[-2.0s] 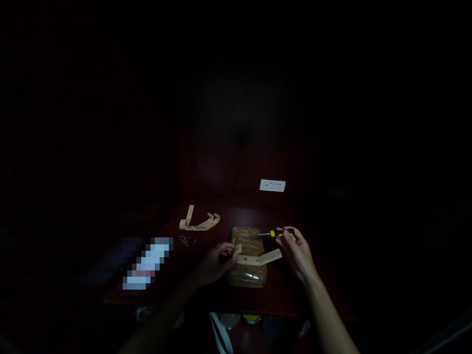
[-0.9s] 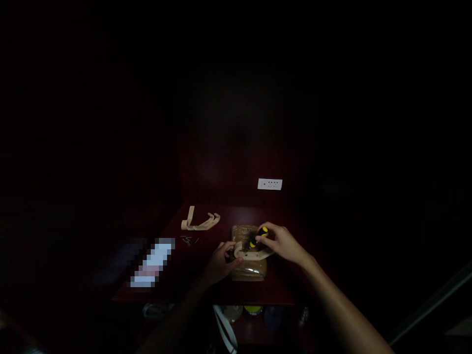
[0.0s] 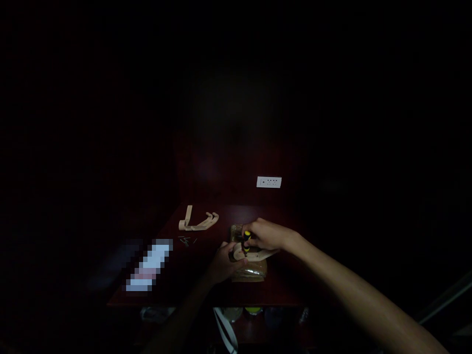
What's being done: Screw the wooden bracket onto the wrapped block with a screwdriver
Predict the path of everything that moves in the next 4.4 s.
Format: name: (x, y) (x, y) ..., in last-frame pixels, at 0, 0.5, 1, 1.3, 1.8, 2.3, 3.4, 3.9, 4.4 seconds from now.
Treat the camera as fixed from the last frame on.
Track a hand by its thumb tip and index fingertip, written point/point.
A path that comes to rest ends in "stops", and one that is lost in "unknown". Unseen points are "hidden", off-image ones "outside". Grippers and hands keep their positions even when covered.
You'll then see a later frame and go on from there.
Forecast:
yellow and black screwdriver: (246, 240) (247, 240) (247, 237) (247, 238) (247, 238) (247, 238) (273, 232) (287, 246) (295, 258)
left hand: (246, 260)/(242, 253) (245, 260)/(242, 253) (245, 260)/(242, 253) (246, 260)/(242, 251) (245, 261)/(242, 254) (244, 261)/(242, 254) (245, 262)/(243, 249) (199, 228)/(199, 225) (195, 242)/(192, 242)
right hand: (247, 245)/(244, 240) (246, 246)/(250, 241) (247, 244)/(244, 238) (246, 245)/(249, 240) (245, 245)/(249, 241) (245, 243)/(250, 242) (274, 233)/(273, 234) (295, 251)/(290, 247) (297, 260)/(294, 258)

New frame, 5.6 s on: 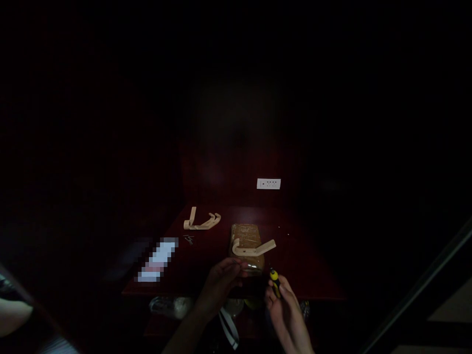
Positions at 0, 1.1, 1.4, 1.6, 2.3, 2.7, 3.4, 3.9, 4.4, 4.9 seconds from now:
yellow and black screwdriver: (275, 282) (262, 292) (264, 292) (268, 291) (280, 274) (283, 281) (285, 289) (287, 293) (287, 296) (285, 282)
left hand: (238, 266)/(240, 263) (242, 263)/(246, 264) (247, 263)/(250, 267) (248, 264)/(251, 269) (249, 269)/(250, 266) (250, 269)/(250, 265) (245, 272)/(248, 269) (245, 274)/(249, 272) (247, 277)/(248, 272) (250, 269)/(250, 266)
right hand: (280, 285)/(276, 277) (263, 301)/(264, 292) (264, 301)/(266, 292) (268, 299)/(268, 290) (281, 282)/(282, 270) (284, 291)/(285, 278) (287, 298)/(289, 285) (289, 302)/(291, 289) (290, 309)/(289, 293) (289, 294)/(288, 279)

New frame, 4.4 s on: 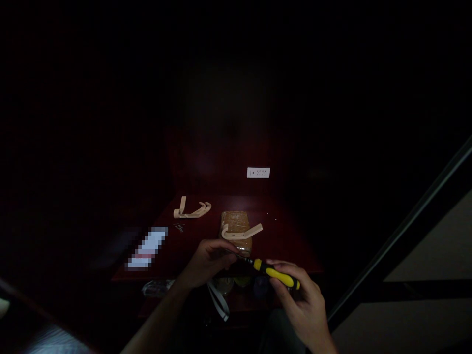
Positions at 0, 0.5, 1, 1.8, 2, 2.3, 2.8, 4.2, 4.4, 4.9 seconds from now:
yellow and black screwdriver: (272, 272) (271, 261) (274, 264) (279, 272) (281, 273) (282, 278) (285, 280) (285, 296) (285, 299) (284, 264)
small dark screw: (238, 256) (239, 248) (239, 250) (240, 254) (240, 257) (240, 263) hidden hidden hidden (248, 250)
left hand: (237, 258)/(238, 254) (239, 251)/(240, 249) (240, 253)/(241, 251) (233, 258)/(236, 253) (233, 260)/(237, 254) (238, 265)/(241, 261) (245, 266)/(249, 263) outside (267, 307)/(269, 297) (247, 253)/(249, 247)
right hand: (275, 283)/(275, 270) (274, 270)/(274, 258) (275, 273)/(276, 261) (280, 281)/(284, 270) (281, 279)/(285, 271) (283, 284)/(287, 276) (287, 289)/(284, 276) unknown

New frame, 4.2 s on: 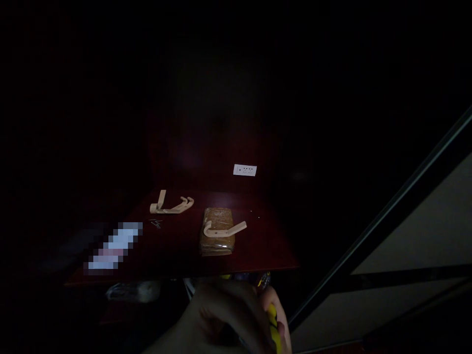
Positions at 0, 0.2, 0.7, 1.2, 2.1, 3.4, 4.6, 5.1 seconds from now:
yellow and black screwdriver: (265, 297) (265, 300) (266, 265) (247, 208) (230, 214) stops
left hand: outside (248, 314)/(251, 304) (229, 254)/(231, 248) (230, 225)/(231, 222) (228, 231)/(227, 231) (225, 233)/(226, 233) stops

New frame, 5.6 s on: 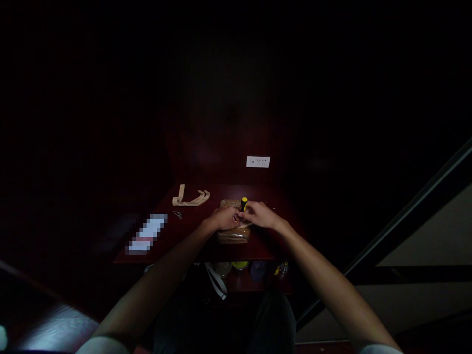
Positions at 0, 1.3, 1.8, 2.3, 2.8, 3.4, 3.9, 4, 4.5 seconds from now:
right hand: (239, 215)/(241, 215) (240, 215)/(238, 205) (246, 210)/(244, 208) (241, 209)/(247, 207) (243, 211)/(242, 207) (242, 209)/(247, 210) (241, 208)/(246, 207) stops

